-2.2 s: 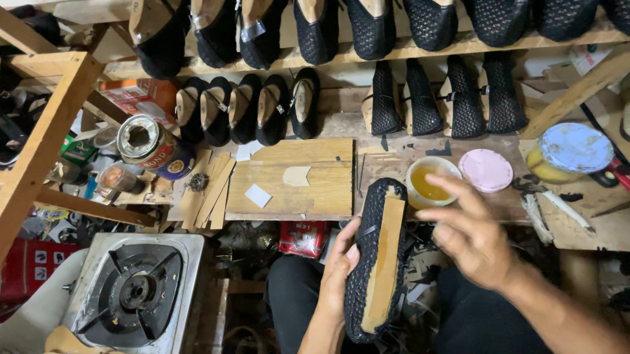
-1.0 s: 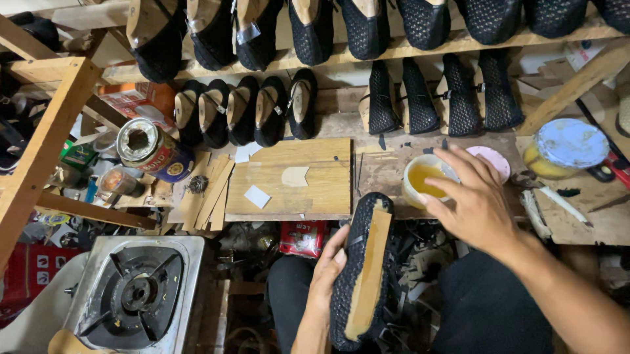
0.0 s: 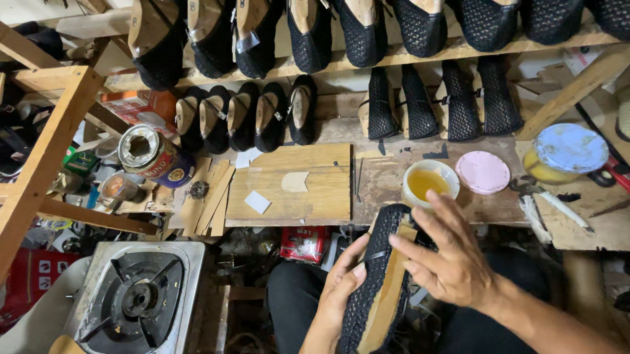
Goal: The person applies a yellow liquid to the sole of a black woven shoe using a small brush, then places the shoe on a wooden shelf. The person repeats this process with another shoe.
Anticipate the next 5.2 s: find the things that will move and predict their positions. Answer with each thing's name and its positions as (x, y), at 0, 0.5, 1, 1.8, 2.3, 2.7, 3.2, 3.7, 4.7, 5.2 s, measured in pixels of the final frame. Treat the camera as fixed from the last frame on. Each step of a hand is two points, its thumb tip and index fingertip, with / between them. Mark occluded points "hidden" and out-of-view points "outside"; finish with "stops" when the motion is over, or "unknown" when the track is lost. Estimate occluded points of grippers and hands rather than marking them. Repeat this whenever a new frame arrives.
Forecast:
black woven shoe on a wooden last: (379, 281) (381, 282) (384, 278) (393, 290) (372, 255) (385, 241) (384, 244) (369, 239) (384, 236) (379, 236)
left hand: (363, 270)/(370, 239) (367, 274)/(369, 239) (368, 270)/(370, 236) (336, 274)/(385, 262) (347, 265)/(361, 232) (360, 252)/(368, 221) (362, 253)/(367, 222) (347, 248)/(357, 217) (361, 238)/(374, 214) (349, 235)/(369, 220)
right hand: (406, 264)/(393, 239) (415, 241)/(407, 218) (418, 232)/(411, 209) (433, 248)/(418, 206) (435, 192)/(435, 194) (389, 311)/(370, 273) (394, 313)/(374, 291) (424, 212)/(439, 204) (390, 306)/(368, 287) (385, 313)/(366, 292)

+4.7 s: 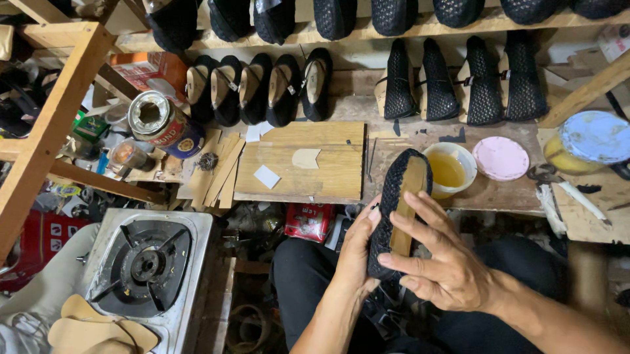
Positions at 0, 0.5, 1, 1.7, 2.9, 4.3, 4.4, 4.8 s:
black woven shoe on a wooden last: (399, 214) (393, 214) (387, 210) (390, 215) (373, 251) (367, 246) (369, 250) (385, 251)
left hand: (376, 215)/(390, 192) (363, 211)/(384, 198) (352, 209)/(375, 200) (366, 232)/(369, 191) (337, 265)/(363, 224) (330, 259)/(362, 221) (333, 263)/(361, 224) (351, 265)/(375, 223)
right hand: (404, 281)/(382, 262) (399, 288)/(381, 267) (395, 282)/(381, 258) (401, 301)/(381, 270) (446, 197)/(440, 200) (438, 200)/(442, 184) (445, 192)/(453, 184) (438, 216)/(410, 199)

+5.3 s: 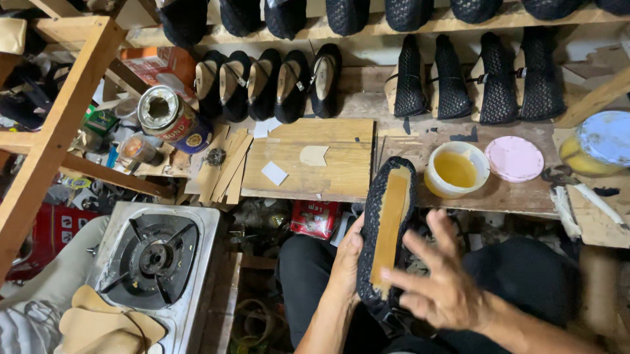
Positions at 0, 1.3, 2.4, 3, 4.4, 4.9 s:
black woven shoe on a wooden last: (386, 231) (395, 255) (369, 208) (369, 87) (378, 80) (376, 82)
left hand: (355, 237)/(381, 204) (359, 264)/(386, 225) (337, 246)/(344, 222) (354, 99)/(349, 92) (361, 96)/(356, 87) unknown
right hand: (398, 300)/(380, 274) (433, 232)/(425, 200) (496, 219)/(476, 181) (501, 257)/(512, 228) (480, 248)/(488, 221) (465, 249)/(472, 223)

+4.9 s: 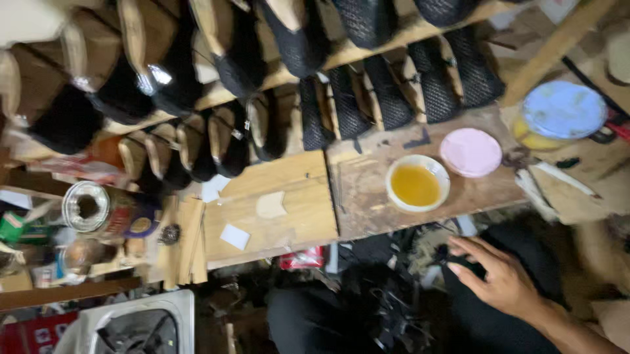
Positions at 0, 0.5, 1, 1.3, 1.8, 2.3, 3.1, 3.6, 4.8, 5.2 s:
black woven shoe on a wooden last: (263, 125) (263, 125) (258, 121) (258, 118) (252, 146) (321, 226) (359, 245) (367, 258) (392, 263) (388, 272)
right hand: (456, 272)/(454, 240) (459, 270)/(458, 240) (433, 210)/(451, 160) (432, 199)/(443, 153) (432, 196)/(434, 162) (413, 208)/(414, 172) (418, 221)/(419, 182) (414, 220)/(420, 181) (416, 319)/(392, 289) (424, 267)/(406, 247)

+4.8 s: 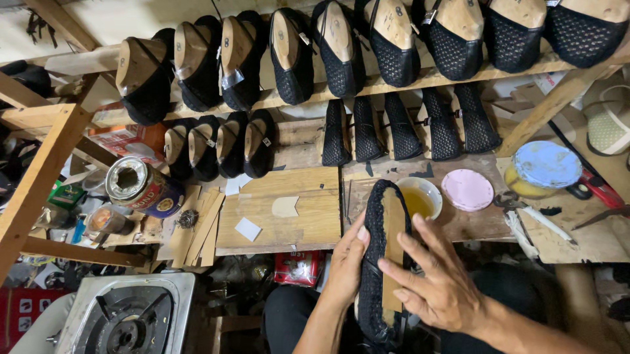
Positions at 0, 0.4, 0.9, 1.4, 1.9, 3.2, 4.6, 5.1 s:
black woven shoe on a wooden last: (383, 264) (379, 271) (367, 278) (378, 281) (378, 286) (379, 291) (360, 260) (349, 260)
left hand: (365, 232)/(374, 209) (359, 241)/(372, 218) (348, 241)/(363, 221) (362, 243)/(377, 224) (364, 253)/(375, 231) (365, 266)/(370, 233) (322, 249)/(332, 222) (300, 249)/(341, 227)
right hand: (397, 292)/(381, 265) (409, 253)/(397, 237) (413, 220)/(423, 208) (393, 274)/(380, 242) (395, 259)/(384, 245) (387, 274)/(372, 257) (405, 262)/(392, 233) (415, 204)/(412, 190)

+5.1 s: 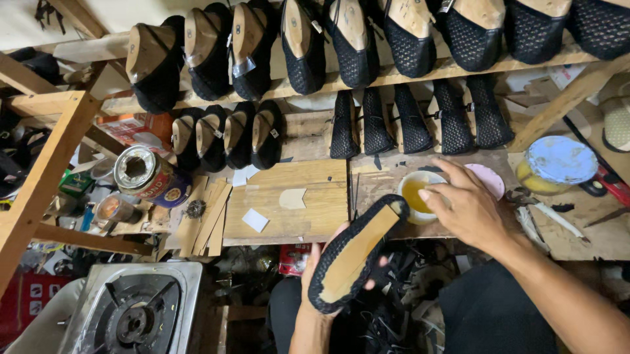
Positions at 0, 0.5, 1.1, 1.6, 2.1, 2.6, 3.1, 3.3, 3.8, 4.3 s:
black woven shoe on a wooden last: (358, 253) (363, 240) (365, 238) (365, 239) (371, 237) (357, 243) (367, 238) (376, 242) (378, 241) (382, 244)
left hand: (310, 241)/(350, 220) (333, 230)/(350, 209) (338, 226)/(356, 204) (334, 225)/(355, 208) (345, 235)/(355, 205) (334, 243)/(325, 208) (340, 220)/(350, 203) (351, 220)/(361, 202) (353, 228)/(359, 204) (352, 237)/(361, 211)
right hand: (426, 198)/(423, 184) (434, 198)/(429, 214) (371, 296)/(350, 273) (371, 308)/(353, 290) (377, 295)/(361, 278) (407, 232)/(419, 195) (408, 262)/(392, 252) (383, 297)/(366, 252) (388, 278)/(371, 263) (395, 256)/(382, 243)

